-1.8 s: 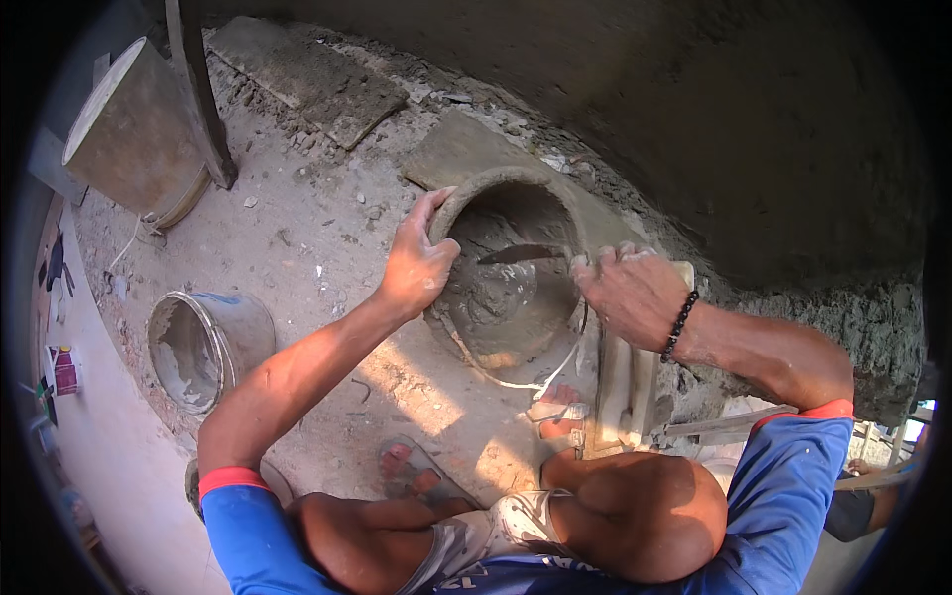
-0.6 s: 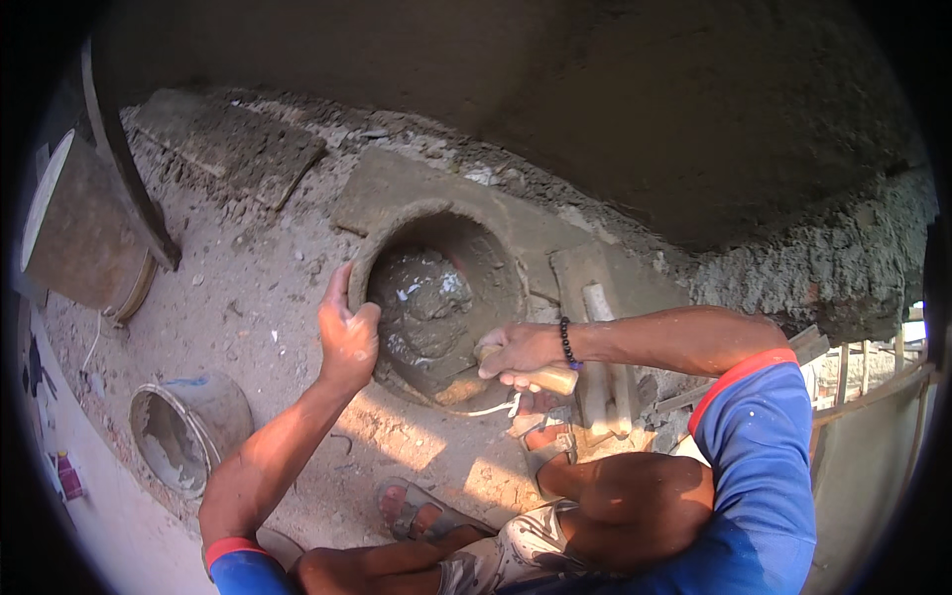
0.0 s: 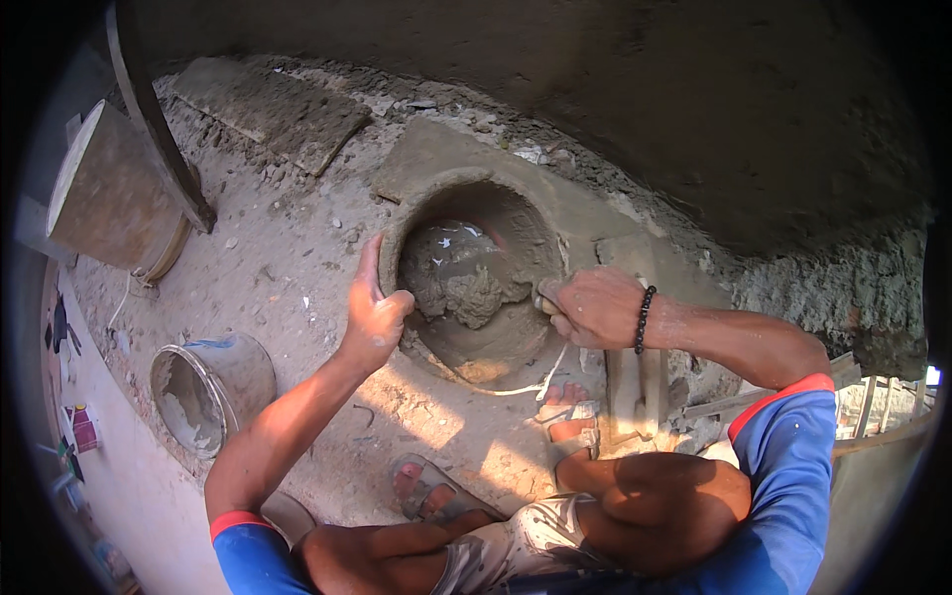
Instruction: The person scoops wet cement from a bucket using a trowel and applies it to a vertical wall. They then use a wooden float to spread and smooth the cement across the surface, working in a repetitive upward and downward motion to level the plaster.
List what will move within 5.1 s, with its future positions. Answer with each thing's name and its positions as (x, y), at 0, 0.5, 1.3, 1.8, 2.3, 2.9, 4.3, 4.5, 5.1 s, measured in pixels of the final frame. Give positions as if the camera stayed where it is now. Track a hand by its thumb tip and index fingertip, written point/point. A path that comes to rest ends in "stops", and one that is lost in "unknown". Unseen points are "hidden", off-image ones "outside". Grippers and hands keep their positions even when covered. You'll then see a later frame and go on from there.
cement-caked mortar bucket with wire handle: (474, 278) (481, 281) (502, 283) (469, 277) (465, 269) (471, 271) (487, 270) (461, 277) (442, 258)
wooden-handled steel trowel: (527, 295) (476, 251) (537, 290) (482, 309) (506, 276) (520, 212) (527, 266) (505, 300) (459, 229)
left hand: (403, 300)/(377, 234) (412, 288)/(398, 215) (440, 304)/(431, 237) (403, 293)/(375, 229) (404, 287)/(369, 228) (408, 287)/(376, 224) (426, 284)/(399, 219) (400, 294)/(368, 233) (374, 270)/(337, 229)
right hand: (562, 315)/(565, 303) (510, 289)/(513, 276) (576, 315)/(576, 307) (500, 339)/(503, 331) (547, 308)/(546, 301) (572, 245)/(569, 238) (550, 279)/(547, 270) (514, 314)/(529, 315) (504, 246)/(505, 240)

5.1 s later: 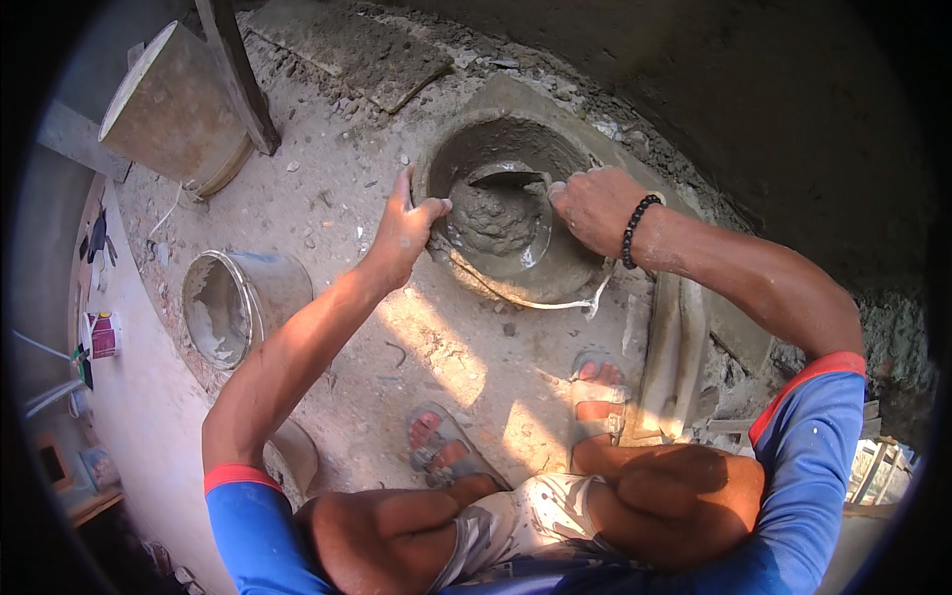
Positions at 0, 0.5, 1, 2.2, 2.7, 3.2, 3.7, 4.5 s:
cement-caked mortar bucket with wire handle: (510, 207) (513, 204) (519, 203) (550, 212) (536, 209) (535, 189) (537, 174) (546, 217)
wooden-handled steel trowel: (533, 180) (734, 166) (634, 326) (655, 258) (594, 223) (664, 290) (591, 249) (567, 227)
left hand: (440, 205)/(409, 162) (505, 251)/(503, 244) (447, 194)/(435, 172) (485, 211)/(465, 165) (469, 173)/(456, 170) (467, 158)/(463, 158) (480, 161)/(472, 156) (484, 219)/(474, 160)
right hand: (575, 205)/(576, 200) (742, 239)/(752, 237) (657, 357)/(656, 373) (686, 289)/(672, 273) (619, 288)/(624, 267) (707, 293)/(695, 275) (639, 268)/(626, 242) (600, 265)/(608, 258)

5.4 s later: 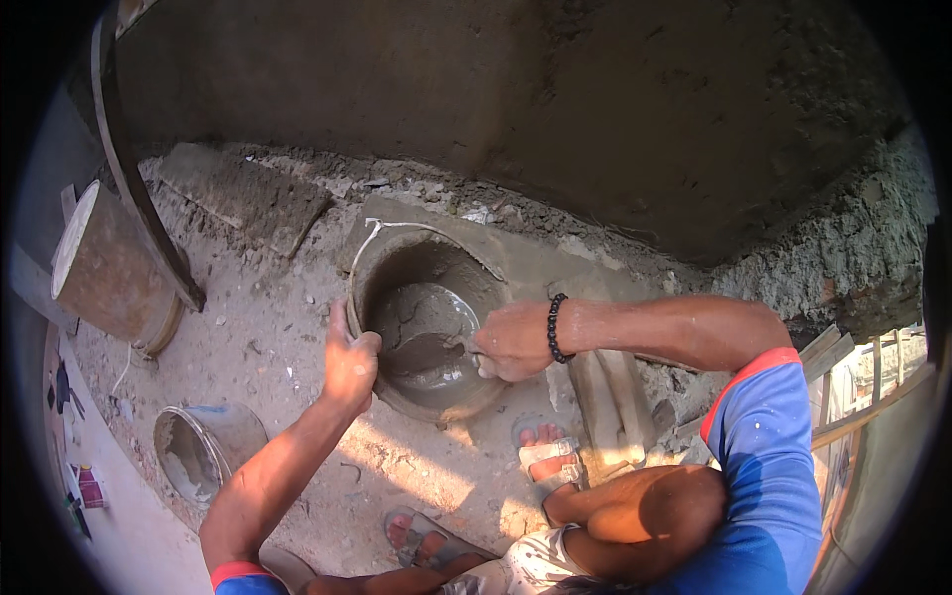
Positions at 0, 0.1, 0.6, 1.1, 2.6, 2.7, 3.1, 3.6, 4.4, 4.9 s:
cement-caked mortar bucket with wire handle: (428, 321) (435, 320) (431, 323) (437, 322) (446, 318) stops
wooden-handled steel trowel: (449, 350) (466, 339) (451, 331) (456, 301) (464, 341) (469, 331) (467, 323) (463, 263) (464, 297) (451, 261)
left hand: (375, 344)/(361, 295) (381, 339)/(368, 293) (370, 347)/(363, 300) (376, 339)/(362, 286) (389, 332)/(374, 286) (390, 333)/(373, 284) (392, 330)/(378, 286) (396, 330)/(383, 285) (388, 334)/(373, 291) (389, 330)/(375, 287)
right hand: (494, 366)/(499, 355) (499, 347)/(508, 336) (497, 357)/(503, 349) (493, 342)/(488, 329) (506, 350)/(512, 341) (505, 341)/(511, 332) (508, 347)/(517, 336) (493, 294)/(498, 292) (491, 327)/(496, 320) (493, 292)/(500, 289)

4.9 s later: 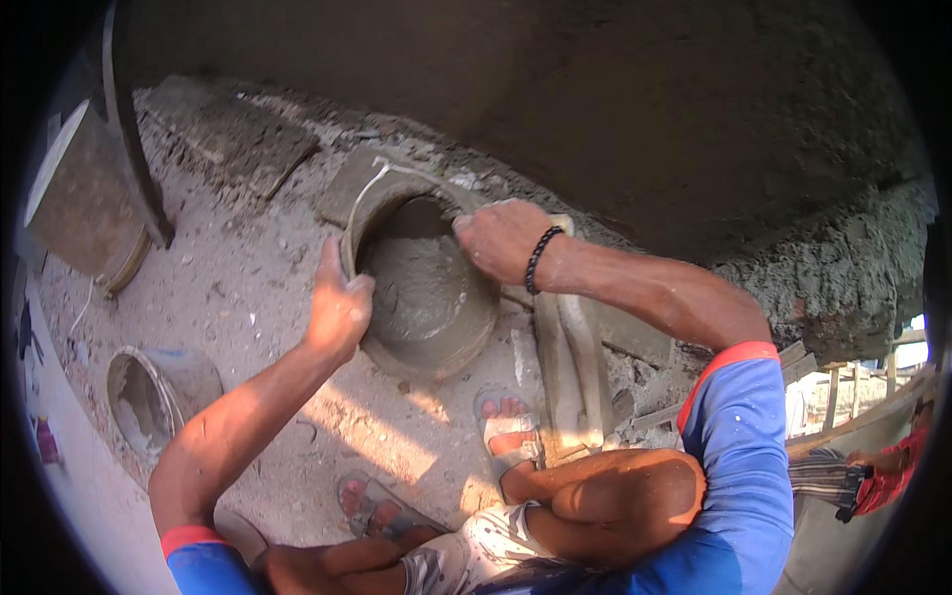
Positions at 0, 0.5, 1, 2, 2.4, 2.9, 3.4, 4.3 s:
cement-caked mortar bucket with wire handle: (422, 277) (421, 280) (428, 278) (442, 283) (442, 284) (425, 285) (418, 288) (430, 281)
wooden-handled steel trowel: (437, 220) (444, 262) (447, 307) (481, 314) (489, 300) (526, 254) (677, 56) (466, 317)
left hand: (365, 282)/(355, 236) (366, 280)/(357, 234) (372, 280)/(360, 236) (394, 286)/(388, 235) (389, 288)/(382, 237) (363, 298)/(356, 241) (360, 304)/(351, 250) (377, 292)/(367, 241)
right hand: (476, 257)/(483, 255) (486, 275)/(497, 270) (480, 307)/(495, 302) (519, 317)/(529, 311) (529, 308)/(538, 304) (584, 292)/(593, 250) (704, 67)/(699, 65) (513, 321)/(508, 301)

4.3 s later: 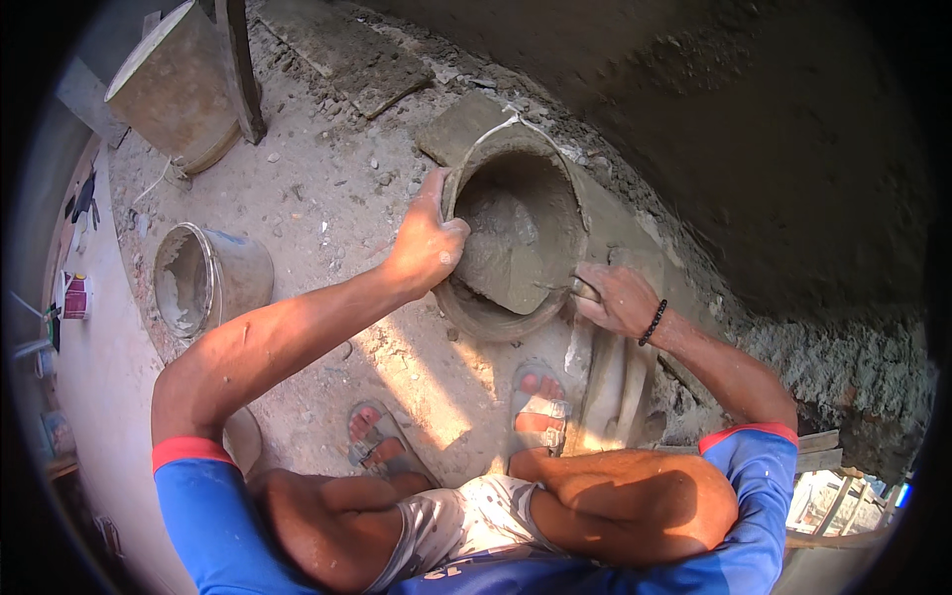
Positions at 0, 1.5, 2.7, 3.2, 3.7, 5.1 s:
cement-caked mortar bucket with wire handle: (512, 234) (515, 240) (506, 240) (502, 240) (518, 238) (489, 253)
wooden-handled steel trowel: (535, 283) (616, 253) (666, 188) (870, 120) (589, 232) (744, 301)
left hand: (456, 228)/(461, 177) (465, 232)/(469, 179) (444, 231)/(452, 181) (437, 233)/(443, 181) (456, 243)/(464, 187) (425, 235)/(429, 188)
right hand: (580, 300)/(581, 280) (669, 271)/(663, 256) (758, 251)/(763, 195) (880, 139)/(872, 125) (622, 258)/(625, 251) (819, 328)/(824, 267)

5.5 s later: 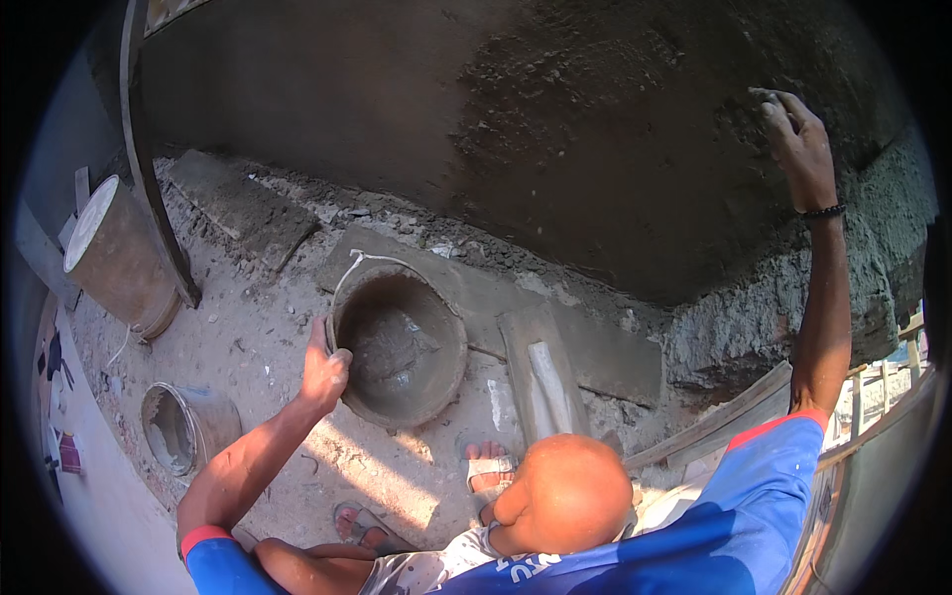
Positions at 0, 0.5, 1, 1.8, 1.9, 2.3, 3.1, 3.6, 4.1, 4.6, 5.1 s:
cement-caked mortar bucket with wire handle: (397, 345) (412, 349) (404, 344) (393, 345) (401, 345) (407, 345) (422, 363) (415, 356) (403, 361) (416, 359) (425, 366)
wooden-handled steel trowel: (747, 101) (474, 328) (435, 376) (575, 339) (626, 228) (597, 268) (447, 386) (460, 376) (595, 369) (611, 302) (455, 342)
left hand: (347, 355)/(344, 315) (368, 362)/(364, 316) (358, 359)/(352, 315) (340, 357)/(335, 315) (351, 356)/(348, 314) (363, 357)/(360, 313) (388, 364)/(393, 318) (372, 361)/(375, 317) (360, 363)/(361, 316) (370, 361)/(374, 318) (375, 378)/(385, 329)
right hand: (764, 111)/(755, 106) (504, 340)/(504, 335) (468, 391)/(466, 370) (658, 340)/(640, 297) (701, 233)/(691, 222) (648, 297)/(646, 274) (471, 396)/(469, 382) (499, 395)/(501, 375) (641, 364)/(639, 350) (655, 339)/(653, 318) (470, 367)/(472, 364)

